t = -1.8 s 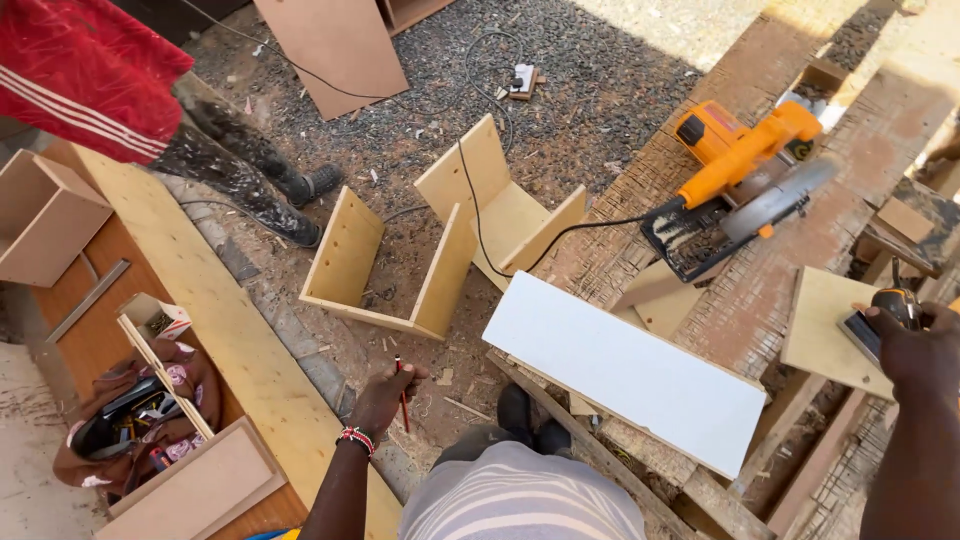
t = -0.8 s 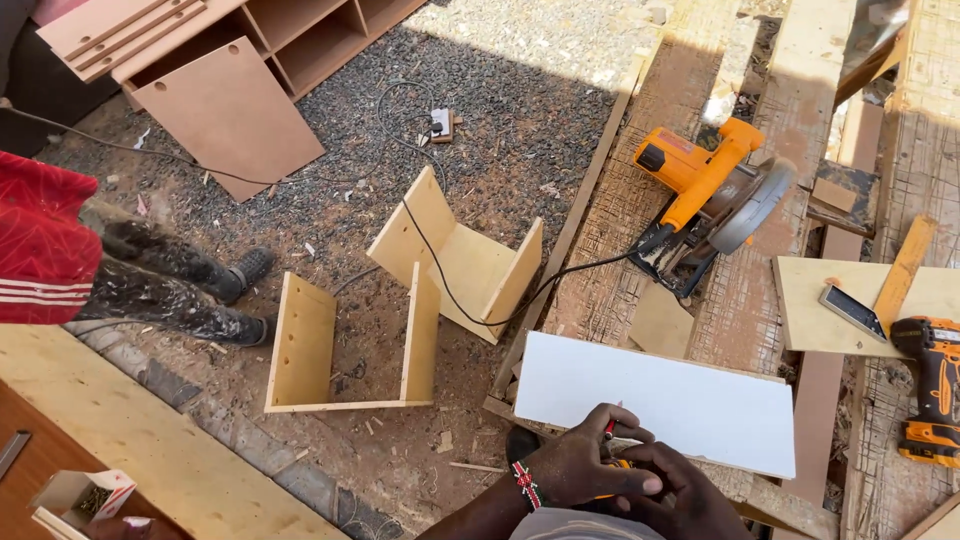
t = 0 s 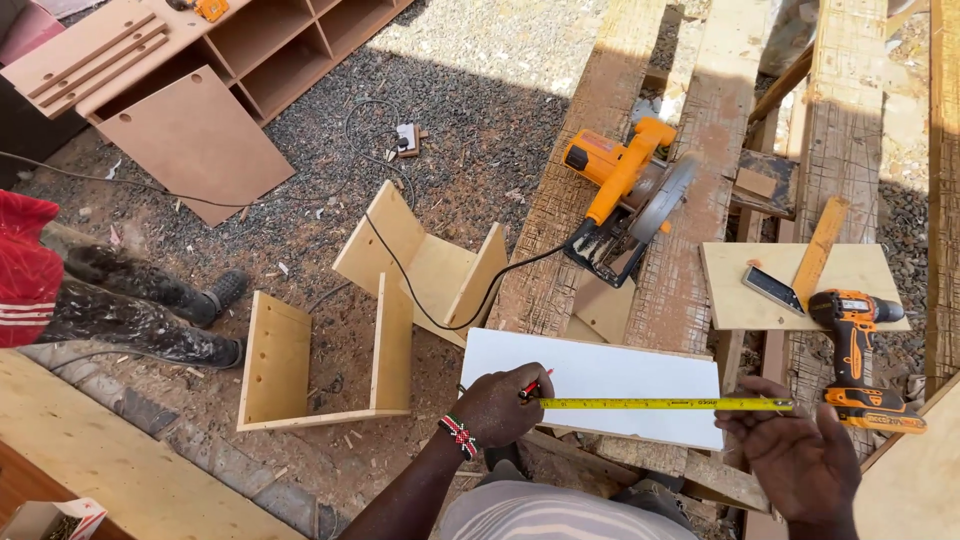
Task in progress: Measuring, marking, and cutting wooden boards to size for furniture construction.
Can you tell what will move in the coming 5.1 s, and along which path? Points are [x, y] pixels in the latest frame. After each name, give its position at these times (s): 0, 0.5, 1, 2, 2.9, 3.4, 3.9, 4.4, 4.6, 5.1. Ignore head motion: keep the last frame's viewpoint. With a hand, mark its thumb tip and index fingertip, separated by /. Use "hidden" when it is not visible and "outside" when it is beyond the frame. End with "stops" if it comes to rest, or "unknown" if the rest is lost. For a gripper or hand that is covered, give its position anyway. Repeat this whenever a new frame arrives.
orange and black tape measure with yellow blade: [513, 405] [532, 445] [465, 404] [427, 400] [429, 404] [427, 395] [430, 409] [431, 406] [431, 400] [425, 405]
red pencil: [534, 386] [563, 403] [783, 467] [725, 448] [723, 418] [723, 392] [730, 395] [725, 395] [725, 389] [719, 401]
white rectangular board: [591, 387] [591, 387] [591, 387] [588, 387] [587, 373] [586, 357] [588, 355] [591, 354] [592, 346] [588, 354]
left hand: [532, 408]/[543, 401] [573, 430]/[587, 424] [500, 392]/[508, 393] [479, 405]/[455, 396] [480, 398]/[454, 374] [483, 377]/[473, 375] [477, 394]/[450, 394] [477, 395]/[456, 394] [477, 391]/[457, 390] [473, 396]/[458, 402]
right hand: [827, 407]/[744, 384] [574, 440]/[558, 416] [759, 425]/[747, 406] [725, 432]/[726, 423] [724, 411]/[723, 400] [724, 384]/[720, 371] [723, 387]/[719, 378] [717, 383]/[720, 374] [717, 379]/[724, 368] [712, 390]/[720, 379]

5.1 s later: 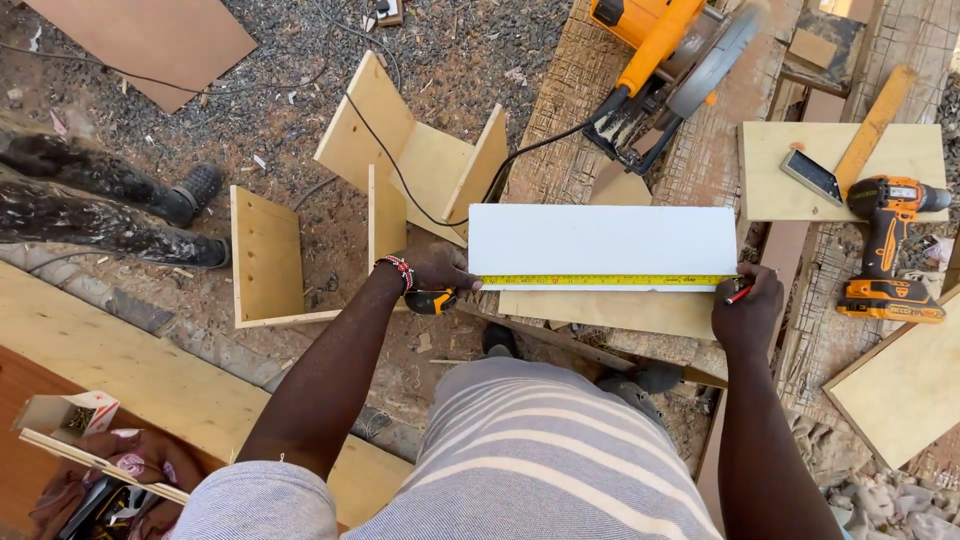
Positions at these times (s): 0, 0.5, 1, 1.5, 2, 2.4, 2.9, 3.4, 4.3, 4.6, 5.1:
orange and black tape measure with yellow blade: [430, 300] [430, 302] [432, 309] [430, 311] [430, 309] [429, 325] [427, 326] [429, 311] [434, 301] stops
red pencil: [738, 294] [752, 297] [753, 299] [751, 299] [748, 304] [748, 355] [744, 355] [753, 308] [580, 291] stops
left hand: [482, 291]/[465, 297] [482, 287]/[462, 298] [479, 292]/[454, 293] [477, 287]/[456, 301] [475, 281]/[458, 301] [475, 307]/[456, 322] [475, 306]/[459, 321] [477, 286]/[456, 303] [475, 281]/[467, 296] stops
right hand: [732, 283]/[743, 272] [748, 284]/[744, 276] [748, 283]/[746, 277] [749, 282]/[750, 278] [748, 283]/[746, 282] [742, 328]/[741, 327] [742, 329]/[739, 327] [752, 279]/[749, 278] [547, 286]/[538, 277] [538, 282]/[533, 273] [536, 278]/[530, 275]

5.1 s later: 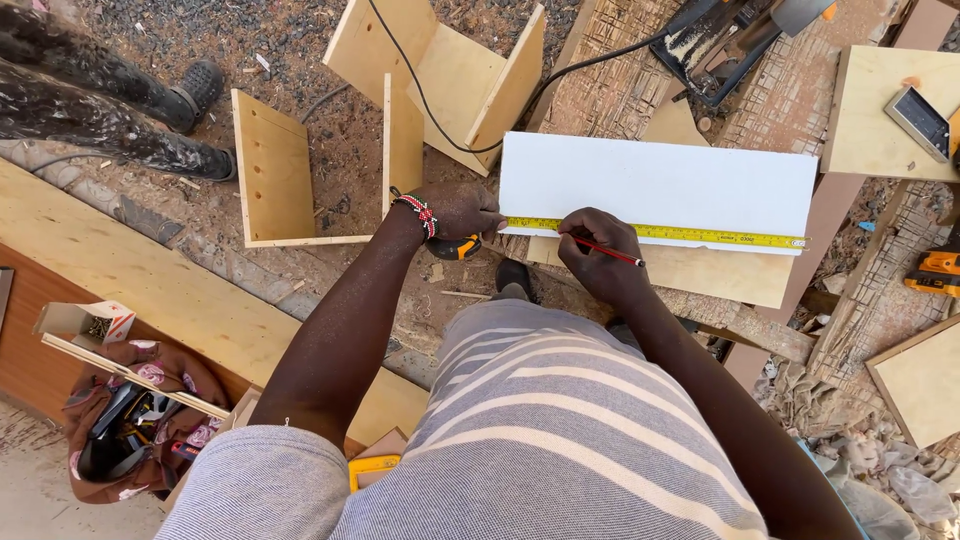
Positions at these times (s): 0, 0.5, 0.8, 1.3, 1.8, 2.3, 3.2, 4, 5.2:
orange and black tape measure with yellow blade: [456, 246] [457, 246] [456, 245] [456, 246] [460, 190] [456, 161] [454, 164] [464, 163] [465, 170]
red pencil: [607, 251] [610, 249] [610, 245] [614, 248] [629, 258] [614, 216] [611, 214] [618, 157] [614, 154]
left hand: [501, 224]/[491, 242] [503, 222]/[493, 241] [503, 223]/[492, 240] [503, 221]/[493, 240] [509, 167]/[495, 188] [513, 152]/[493, 169] [507, 149]/[492, 164] [512, 140]/[496, 157] [515, 139]/[484, 155]
right hand: [567, 231]/[562, 227] [566, 235]/[562, 233] [566, 234]/[563, 232] [568, 238]/[562, 238] [602, 227]/[598, 206] [565, 242]/[606, 167] [566, 241]/[601, 171] [576, 148]/[574, 141] [568, 151]/[568, 154]

